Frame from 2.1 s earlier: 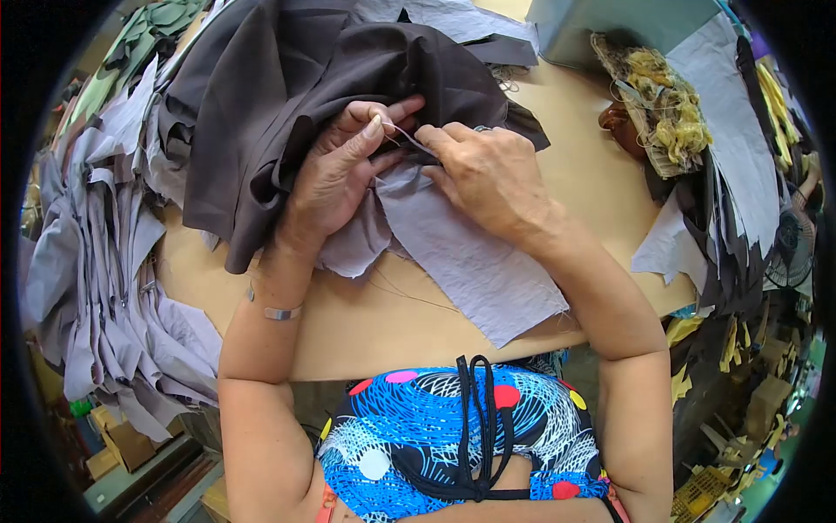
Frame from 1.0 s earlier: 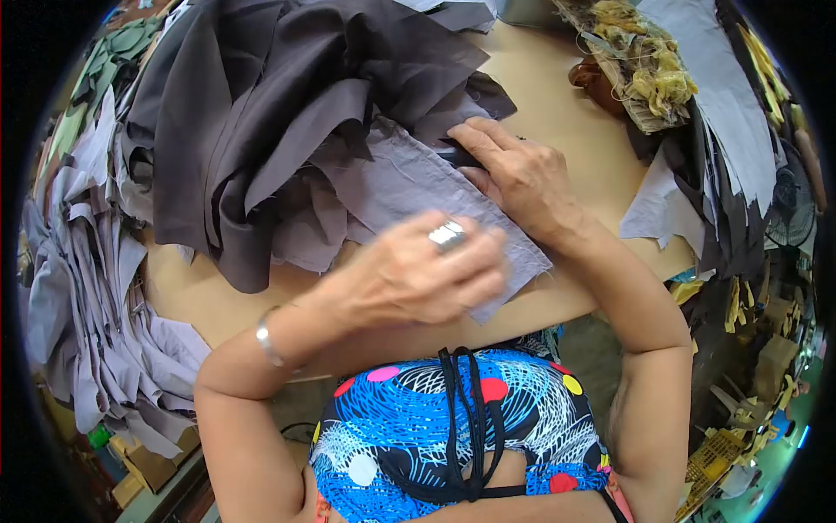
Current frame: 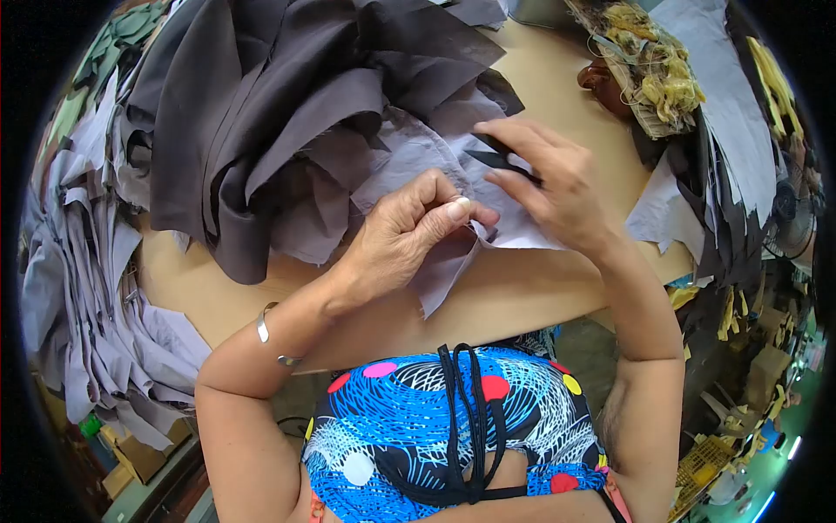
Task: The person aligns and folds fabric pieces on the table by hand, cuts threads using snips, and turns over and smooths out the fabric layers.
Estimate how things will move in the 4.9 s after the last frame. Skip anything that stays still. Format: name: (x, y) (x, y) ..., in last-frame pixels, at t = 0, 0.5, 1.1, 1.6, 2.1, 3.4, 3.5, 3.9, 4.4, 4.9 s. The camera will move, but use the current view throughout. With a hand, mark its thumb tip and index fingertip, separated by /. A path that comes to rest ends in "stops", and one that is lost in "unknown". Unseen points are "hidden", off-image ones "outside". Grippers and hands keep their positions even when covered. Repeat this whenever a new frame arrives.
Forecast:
black thread snips: (503, 158) (499, 243) (572, 189) (610, 160) stops
light lavender-grey seamed fabric: (451, 177) (453, 168) (473, 197) (411, 177) (436, 184) (450, 186) stops
dark charcoal fabric: (287, 105) (287, 105) (287, 105) (250, 59) (276, 99) stops
left hand: (467, 203)/(459, 221) (467, 218)/(462, 230) (428, 238)/(432, 217) (357, 178)/(368, 125) (409, 243)/(428, 217) (482, 274)/(478, 263) (481, 271)/(480, 261) (474, 270)/(481, 261) stops
right hand: (488, 175)/(487, 133) (515, 263)/(487, 216) (560, 167)/(565, 121) (469, 134)/(437, 87) (491, 137)/(484, 68) (507, 264)/(510, 256) (505, 264)/(508, 256) (504, 263)/(509, 255) (502, 269)/(507, 257) (508, 261)/(506, 251)

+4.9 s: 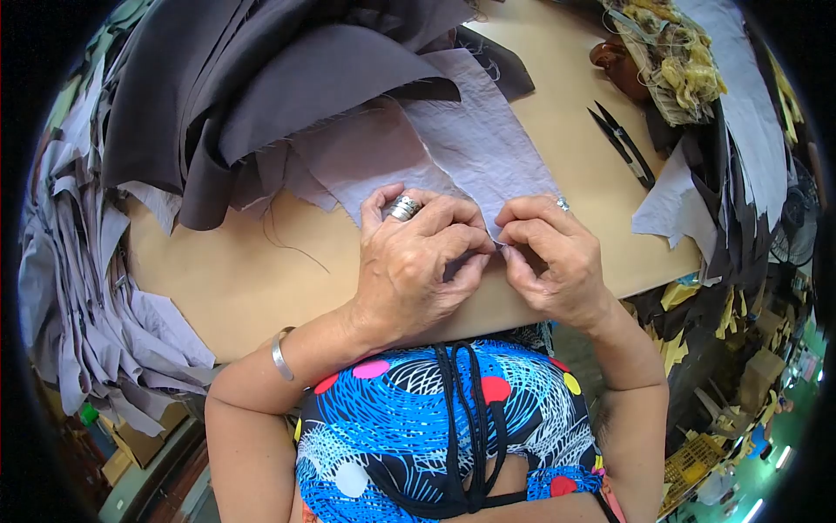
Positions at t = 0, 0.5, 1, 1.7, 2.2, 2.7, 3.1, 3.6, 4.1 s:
left hand: (471, 257)/(479, 248) (473, 257)/(479, 250) (473, 255)/(477, 248) (462, 252)/(464, 247) (466, 251)/(468, 248) (462, 246)/(465, 240) (465, 249)/(464, 245) stops
right hand: (509, 248)/(507, 237) (506, 253)/(506, 242) (509, 250)/(506, 241) (508, 246)/(513, 238) (501, 245)/(503, 237) (497, 250)/(499, 242) (495, 241)/(500, 230) (486, 249)/(497, 234) (488, 234)/(494, 227)

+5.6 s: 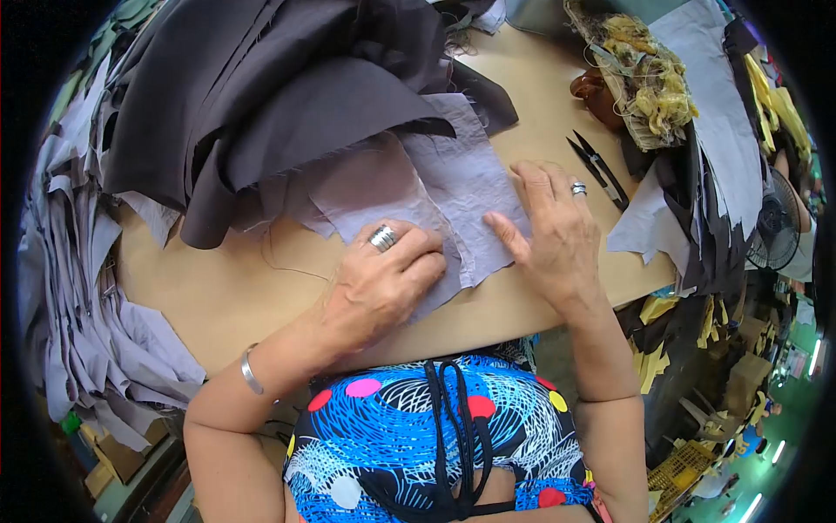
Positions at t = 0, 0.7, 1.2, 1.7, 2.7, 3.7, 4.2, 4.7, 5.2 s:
light lavender-grey seamed fabric: (431, 203) (432, 197) (434, 200) (436, 201) (437, 195) (449, 198) stops
left hand: (429, 276)/(440, 269) (443, 277)/(469, 252) (441, 282)/(468, 257) (443, 293)/(481, 266) (438, 280)/(473, 246) (428, 240)/(449, 224) (434, 244)/(464, 226) (427, 242)/(469, 233) (417, 237)/(455, 217)
right hand: (498, 208)/(514, 168) (511, 201)/(497, 155) (514, 197)/(506, 149) (519, 203)/(502, 163) (509, 182)/(479, 135) (499, 162)/(477, 105) (500, 155)/(474, 109) (498, 154)/(465, 117) (496, 159)/(468, 114)

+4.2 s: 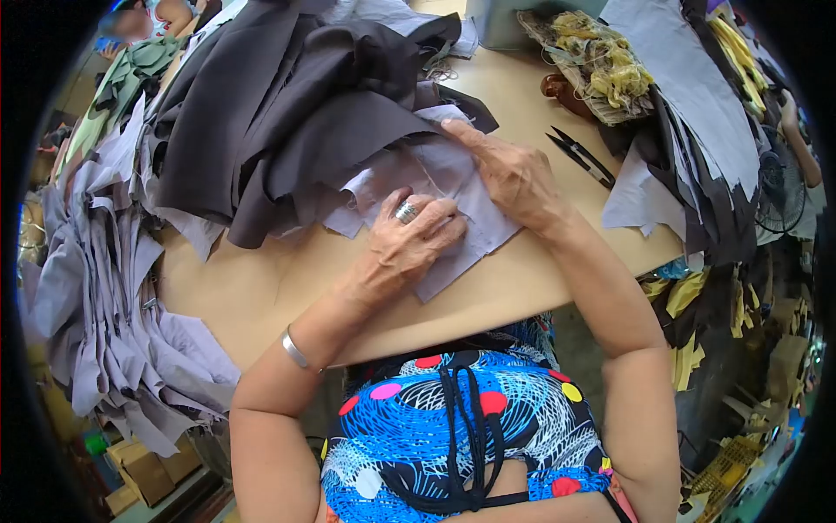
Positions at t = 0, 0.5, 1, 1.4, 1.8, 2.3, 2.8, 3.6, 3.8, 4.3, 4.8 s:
black thread snips: (583, 157) (583, 157) (583, 157) (583, 157) (583, 157) (583, 157) (563, 139) (501, 185) (481, 200) (452, 174) hidden
left hand: (436, 241)/(459, 221) (429, 240)/(464, 227) (420, 236)/(448, 213) (416, 236)/(448, 203) (420, 226)/(429, 182) (432, 239)/(449, 212) (426, 240)/(455, 208) (441, 234)/(458, 206) (442, 236)/(457, 208) (441, 238)/(458, 206) (431, 232)/(444, 208)
right hand: (482, 157)/(450, 121) (482, 157)/(445, 129) (481, 162)/(447, 127) (479, 159)/(442, 127) (479, 157)/(443, 130) (478, 154)/(455, 118) (562, 146)/(562, 121) (503, 204)/(485, 170) (502, 211)/(474, 176) (478, 189)/(452, 153) (509, 151)/(504, 107)

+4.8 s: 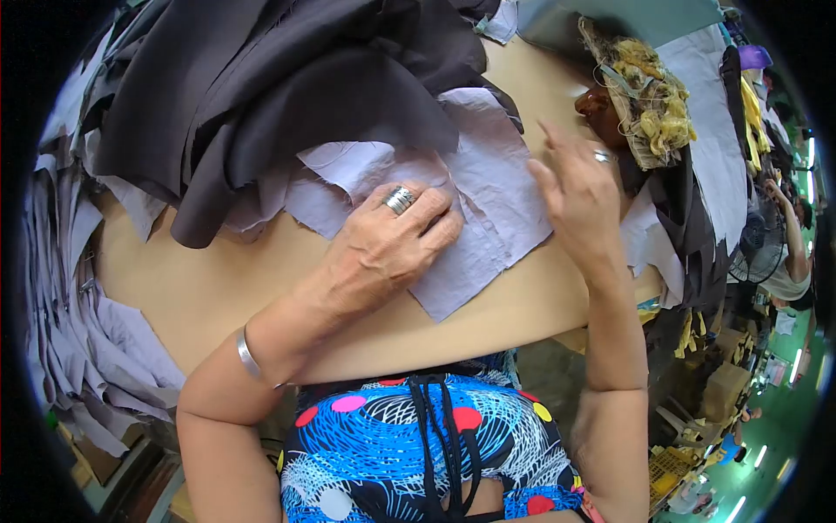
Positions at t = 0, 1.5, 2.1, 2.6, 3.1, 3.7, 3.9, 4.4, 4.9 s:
black thread snips: hidden (589, 182) (589, 182) (589, 182) (589, 182) (589, 182) (589, 182) (586, 168) (502, 217)
light lavender-grey seamed fabric: (457, 196) (461, 198) (466, 194) (468, 196) (471, 200) (476, 199) (476, 196) (486, 213) (477, 213)
left hand: (433, 243)/(454, 218) (442, 253)/(500, 232) (446, 254)/(484, 241) (452, 247)/(478, 221) (432, 248)/(457, 221) (436, 250)/(467, 227) (437, 256)/(461, 233) (458, 288)/(482, 256) (461, 289)/(486, 267)
right hand: (533, 165)/(544, 116) (507, 164)/(495, 102) (507, 163)/(502, 90) (507, 162)/(503, 90) (500, 140)/(493, 73) (502, 138)/(495, 74) (509, 138)/(503, 78) (580, 171)/(585, 152) (520, 243)/(507, 208)

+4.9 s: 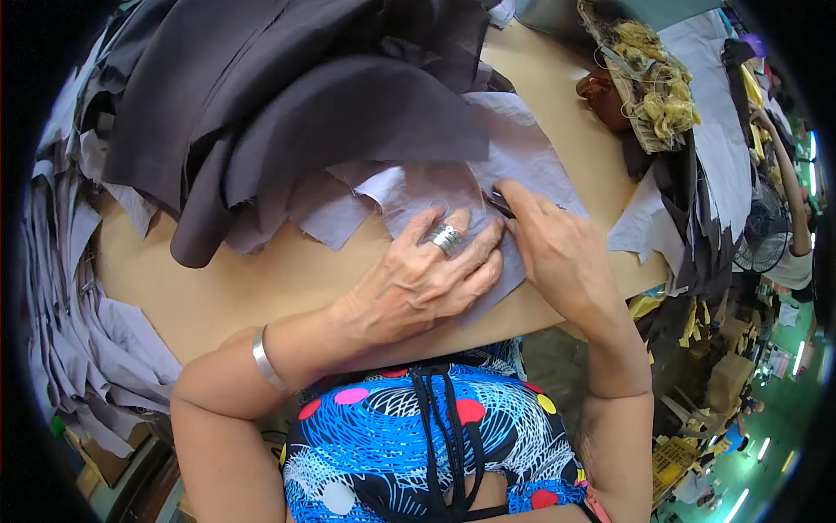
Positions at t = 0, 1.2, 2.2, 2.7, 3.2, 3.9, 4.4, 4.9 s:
black thread snips: (503, 203) hidden (449, 131) (458, 135) (432, 109) (427, 116) (490, 153) (479, 170)
light lavender-grey seamed fabric: (477, 199) (461, 224) (441, 204) (442, 204) (445, 206) (444, 206) (456, 204) (451, 206)
dark charcoal fabric: (277, 102) (285, 94) (228, 88) (221, 103) stops
left hand: (462, 277)/(487, 254) (419, 156)/(413, 128) (413, 127)/(371, 49) (416, 158)/(379, 46) (420, 160)/(374, 45) (419, 159)/(376, 43) (419, 164)/(375, 49) (423, 163)/(378, 50)
right hand: (521, 229)/(508, 193) (479, 151)/(481, 157) (465, 148)/(454, 117) (464, 152)/(462, 120) (443, 129)/(446, 104) (429, 132)/(428, 114) (499, 162)/(504, 153) (501, 174)/(503, 173)

